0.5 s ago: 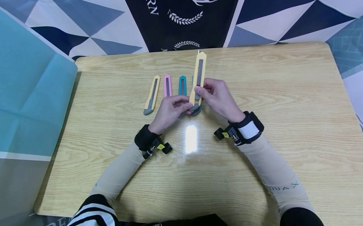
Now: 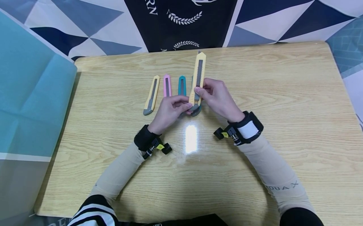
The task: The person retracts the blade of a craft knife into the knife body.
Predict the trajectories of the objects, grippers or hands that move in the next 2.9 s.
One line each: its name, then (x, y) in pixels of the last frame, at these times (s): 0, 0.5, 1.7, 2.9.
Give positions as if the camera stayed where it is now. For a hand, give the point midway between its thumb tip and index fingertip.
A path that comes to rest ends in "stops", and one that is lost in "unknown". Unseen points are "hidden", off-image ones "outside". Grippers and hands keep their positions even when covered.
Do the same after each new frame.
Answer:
yellow craft knife with grey end cap: (197, 82) (196, 82) (196, 83) (211, 93)
right hand: (201, 89) (200, 91) (200, 89) (217, 89)

